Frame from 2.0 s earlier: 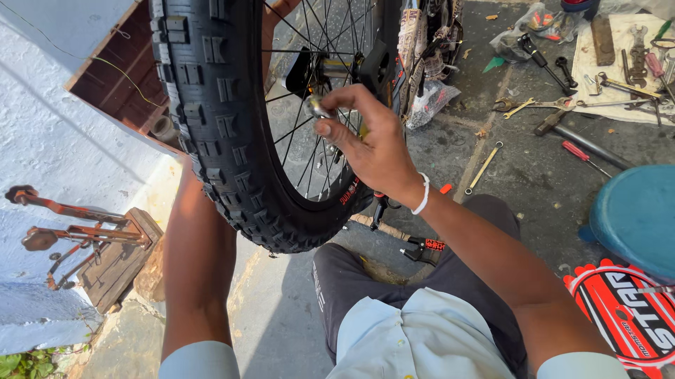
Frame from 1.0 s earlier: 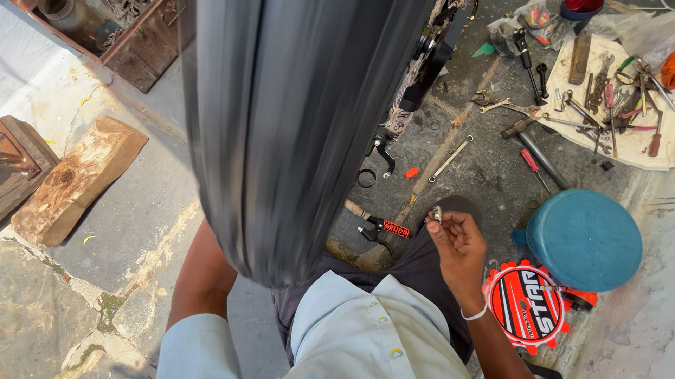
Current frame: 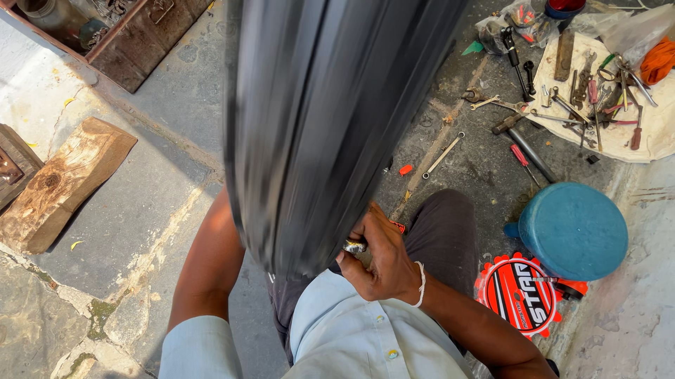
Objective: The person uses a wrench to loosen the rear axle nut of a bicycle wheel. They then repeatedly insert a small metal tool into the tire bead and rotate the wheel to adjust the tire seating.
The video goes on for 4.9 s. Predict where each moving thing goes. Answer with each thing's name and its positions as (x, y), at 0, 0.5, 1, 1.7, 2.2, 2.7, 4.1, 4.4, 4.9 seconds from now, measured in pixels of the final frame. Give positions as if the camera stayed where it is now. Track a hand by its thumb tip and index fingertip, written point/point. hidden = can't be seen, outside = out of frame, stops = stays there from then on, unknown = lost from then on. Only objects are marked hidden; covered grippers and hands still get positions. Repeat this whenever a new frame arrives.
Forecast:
fat-tire bicycle wheel: (322, 121) (313, 115) (301, 111) (288, 84) (345, 86) (311, 66) (358, 59) (385, 52) (371, 38)
small round metal spoke wrench: (354, 245) (353, 243) (362, 200) (383, 153) (396, 118) (378, 126) (413, 110) (417, 52) (375, 68)
left hand: (324, 111)/(323, 78) (331, 107)/(329, 75) (326, 103)/(321, 72) (311, 103)/(302, 73) (307, 212)/(306, 121) (263, 219)/(285, 140) (271, 226)/(279, 73) (356, 161)/(316, 26) (327, 164)/(328, 64)
right hand: (339, 251)/(352, 241) (339, 247)/(357, 243) (340, 199)/(366, 193) (382, 175)/(391, 149) (404, 143)/(357, 98) (376, 116)/(397, 110) (400, 126)/(424, 106) (395, 80)/(433, 32) (380, 69)/(392, 48)

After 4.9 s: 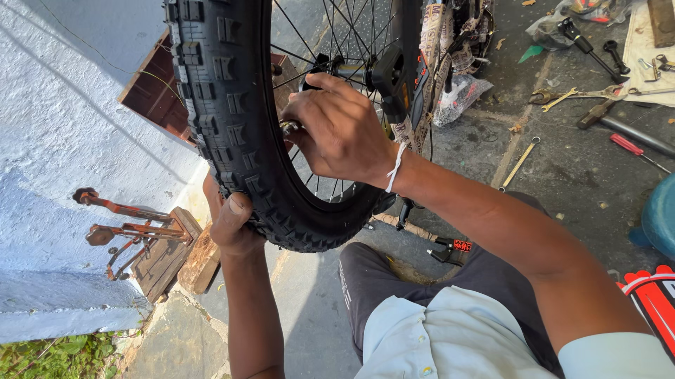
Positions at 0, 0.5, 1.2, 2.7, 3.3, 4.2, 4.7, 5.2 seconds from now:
fat-tire bicycle wheel: (258, 116) (263, 103) (279, 145) (393, 136) (388, 123) (389, 129) (368, 135) (335, 144)
small round metal spoke wrench: (289, 128) (295, 126) (489, 189) hidden hidden (376, 247) (389, 225) (385, 212)
left hand: (240, 201)/(251, 138) (195, 175)/(237, 128) (338, 190)/(357, 179) (344, 151)/(334, 126) (343, 140)/(335, 120) (346, 139)/(350, 142) (342, 141)/(346, 141) (339, 141)/(342, 138)
right hand: (298, 127)/(291, 113) (299, 146)/(301, 123) (485, 194)/(494, 186) (418, 212)/(416, 199) (399, 199)/(394, 188) (364, 255)/(366, 238) (378, 224)/(372, 213) (381, 220)/(385, 207)

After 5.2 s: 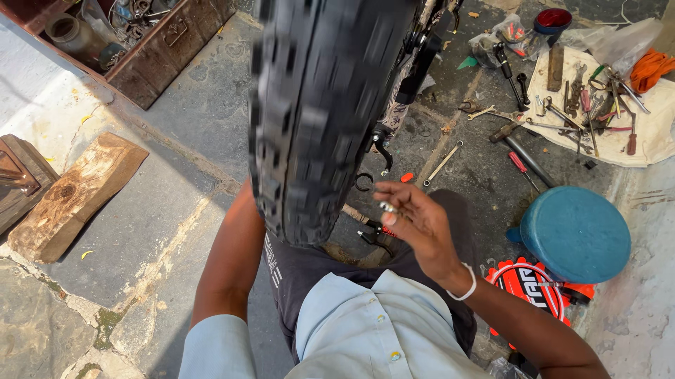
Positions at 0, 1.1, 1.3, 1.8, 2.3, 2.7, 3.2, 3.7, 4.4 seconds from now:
fat-tire bicycle wheel: (322, 111) (325, 76) (328, 76) (332, 71) (305, 65) (318, 67) (315, 71) (285, 91) (315, 132)
small round metal spoke wrench: (388, 207) (370, 128) (379, 129) (386, 120) (364, 138) (351, 133) (404, 80) (419, 124) hidden
left hand: (332, 110)/(327, 107) (280, 216)/(289, 135) (276, 216)/(294, 139) (272, 191)/(296, 120) (264, 229)/(279, 147) (275, 214)/(286, 129) (230, 82)/(279, 54) (290, 131)/(290, 111) (267, 220)/(266, 214)
right hand: (388, 216)/(384, 201) (371, 159)/(360, 113) (372, 135)/(389, 116) (380, 139)/(392, 117) (367, 170)/(370, 115) (349, 138)/(359, 131) (394, 102)/(412, 84) (413, 135)/(423, 127) (368, 161)/(365, 157)

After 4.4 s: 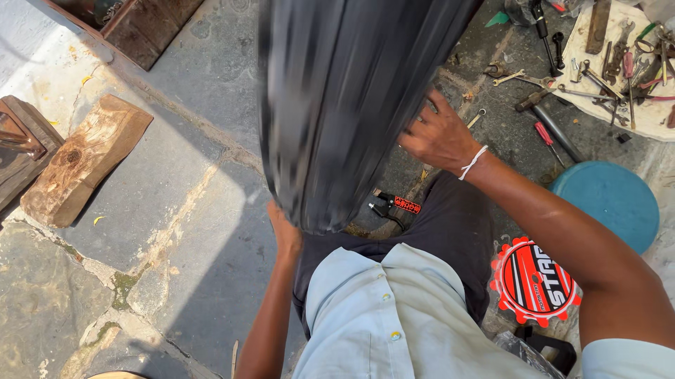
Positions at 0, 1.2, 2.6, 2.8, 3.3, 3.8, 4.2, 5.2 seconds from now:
fat-tire bicycle wheel: (343, 100) (348, 97) (317, 91) (317, 90) (372, 56) (407, 31) (395, 31) (412, 22)
small round metal spoke wrench: hidden hidden (394, 114) (392, 119) (444, 118) (460, 108) (459, 110) (456, 97)
left hand: (295, 197)/(293, 190) (376, 215)/(358, 178) (376, 178)/(364, 157) (377, 179)/(363, 155) (390, 219)/(322, 135) (397, 219)/(332, 105) (386, 224)/(321, 114) (395, 197)/(348, 102)
right hand: (406, 132)/(402, 128) (409, 128)/(406, 128) (410, 127)/(399, 118) (406, 133)/(398, 122) (428, 139)/(467, 103) (443, 144)/(475, 85) (446, 144)/(467, 84) (436, 127)/(472, 61)

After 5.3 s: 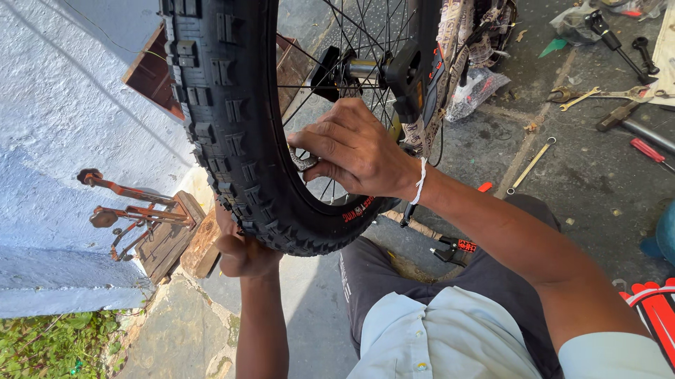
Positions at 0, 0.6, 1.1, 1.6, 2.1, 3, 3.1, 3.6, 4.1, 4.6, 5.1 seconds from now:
fat-tire bicycle wheel: (264, 121) (273, 98) (307, 138) (372, 122) (368, 124) (317, 148) (307, 154) (297, 162) (306, 162) (327, 140) (348, 126)
small round metal spoke wrench: (303, 158) (293, 140) (376, 157) hidden hidden hidden hidden hidden hidden hidden hidden
left hand: (215, 235)/(242, 167) (216, 29)/outside (271, 158)/(301, 154) (300, 232)/(331, 229) (305, 243)/(327, 229) (263, 275)/(287, 224) (258, 285)/(284, 225) (258, 296)/(290, 220) (293, 293)/(283, 223) (361, 238)/(287, 207) (351, 222)/(316, 202)
right hand: (301, 184)/(290, 140) (298, 148)/(293, 128) (377, 172)/(379, 153) (393, 165)/(373, 153) (397, 162)/(376, 148) (395, 163)/(373, 146) (395, 163)/(373, 146) (394, 165)/(371, 148) (388, 167)/(366, 146) (385, 166)/(362, 152) (392, 162)/(373, 153)

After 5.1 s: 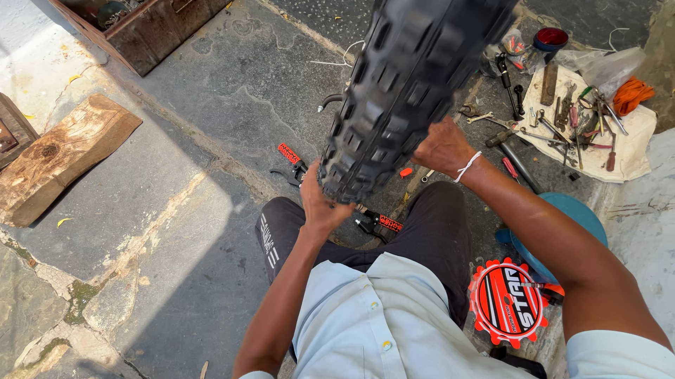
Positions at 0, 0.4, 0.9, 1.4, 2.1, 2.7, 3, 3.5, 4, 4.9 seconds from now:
fat-tire bicycle wheel: (406, 89) (394, 96) (377, 102) (346, 109) (336, 73) (349, 62) (388, 52) (438, 45) (386, 40) (388, 110)
small round metal spoke wrench: hidden hidden hidden hidden (380, 130) (393, 135) (395, 130) (392, 106) (443, 110) (417, 243)
left hand: (359, 186)/(332, 154) (338, 246)/(258, 225) (388, 197)/(298, 149) (358, 191)/(354, 176) (331, 227)/(296, 164) (328, 216)/(274, 132) (374, 205)/(331, 116) (430, 165)/(357, 60) outside (338, 130)/(331, 105)
right hand: (405, 143)/(393, 127) (411, 147)/(393, 127) (404, 147)/(407, 150) (390, 146)/(385, 142) (375, 147)/(386, 123) (391, 134)/(407, 132) (391, 150)/(410, 134) (391, 135)/(399, 101) (424, 114)/(456, 86) (422, 246)/(420, 243)

